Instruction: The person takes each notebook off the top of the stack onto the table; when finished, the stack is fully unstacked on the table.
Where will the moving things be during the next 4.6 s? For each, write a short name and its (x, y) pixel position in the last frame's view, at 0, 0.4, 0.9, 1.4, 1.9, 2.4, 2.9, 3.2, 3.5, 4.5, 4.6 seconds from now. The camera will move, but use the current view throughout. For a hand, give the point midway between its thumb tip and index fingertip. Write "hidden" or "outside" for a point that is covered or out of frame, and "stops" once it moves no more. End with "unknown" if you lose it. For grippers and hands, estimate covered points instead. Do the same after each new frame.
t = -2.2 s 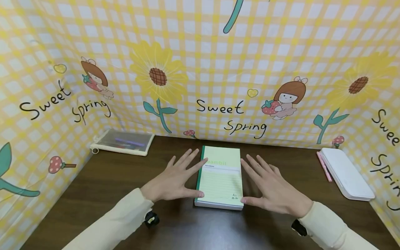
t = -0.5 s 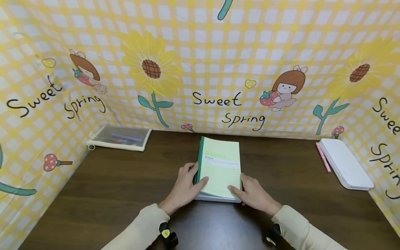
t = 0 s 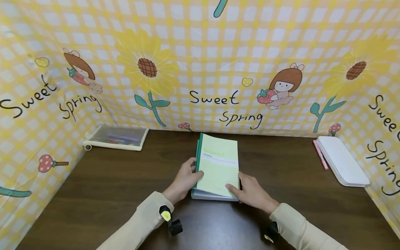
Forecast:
green notebook: (217, 164) (210, 161) (168, 165) (115, 181) (111, 184) (114, 184) (110, 184) stops
left hand: (196, 165) (189, 164) (145, 168) (92, 186) (84, 189) (84, 191) (142, 170) (183, 170) (191, 169) (193, 166) (190, 165)

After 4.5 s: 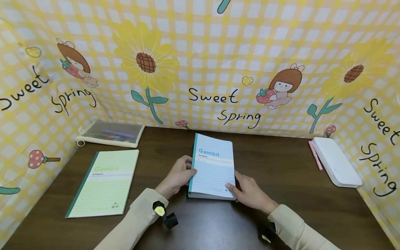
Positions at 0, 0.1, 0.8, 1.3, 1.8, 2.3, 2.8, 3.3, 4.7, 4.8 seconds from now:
blue notebook: (212, 164) (210, 163) (156, 171) (159, 178) stops
blue notebook: hidden hidden (212, 168) (212, 168) (212, 168) (212, 168) (213, 168) (220, 169) (259, 174) (259, 176)
left hand: (191, 164) (188, 164) (132, 173) (134, 182) (133, 184) (180, 171) (190, 176) stops
right hand: (220, 176) (220, 175) (221, 176) (221, 176) (221, 175) (220, 175) (219, 177) (228, 179) (267, 183) (267, 185)

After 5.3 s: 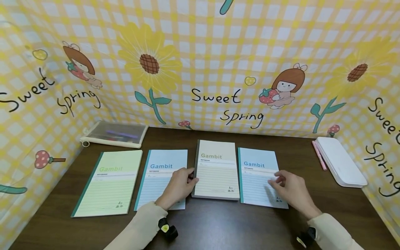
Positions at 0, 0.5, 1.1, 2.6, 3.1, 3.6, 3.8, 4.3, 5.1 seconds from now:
beige notebook: (216, 169) (216, 169) (217, 168) hidden hidden (96, 243) stops
right hand: (262, 178) (225, 173) stops

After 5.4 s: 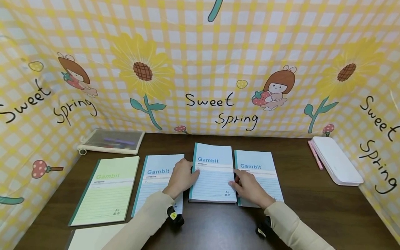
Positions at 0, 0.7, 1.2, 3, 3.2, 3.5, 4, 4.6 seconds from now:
blue notebook: (212, 172) (213, 170) (204, 170) hidden (163, 246) stops
left hand: (192, 169) (191, 163) (181, 164) unknown

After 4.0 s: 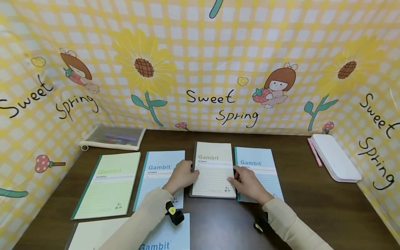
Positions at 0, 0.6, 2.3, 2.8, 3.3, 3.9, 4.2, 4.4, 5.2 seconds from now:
beige notebook: (213, 169) (213, 170) hidden hidden (222, 240) stops

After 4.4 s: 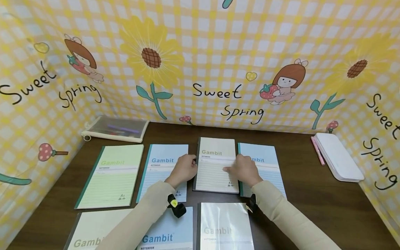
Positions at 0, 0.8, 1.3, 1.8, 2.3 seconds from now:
beige notebook: (216, 165) (219, 165) (229, 162) (288, 196) (293, 242)
right hand: (222, 168) (226, 165) (234, 159) (292, 188) (304, 249)

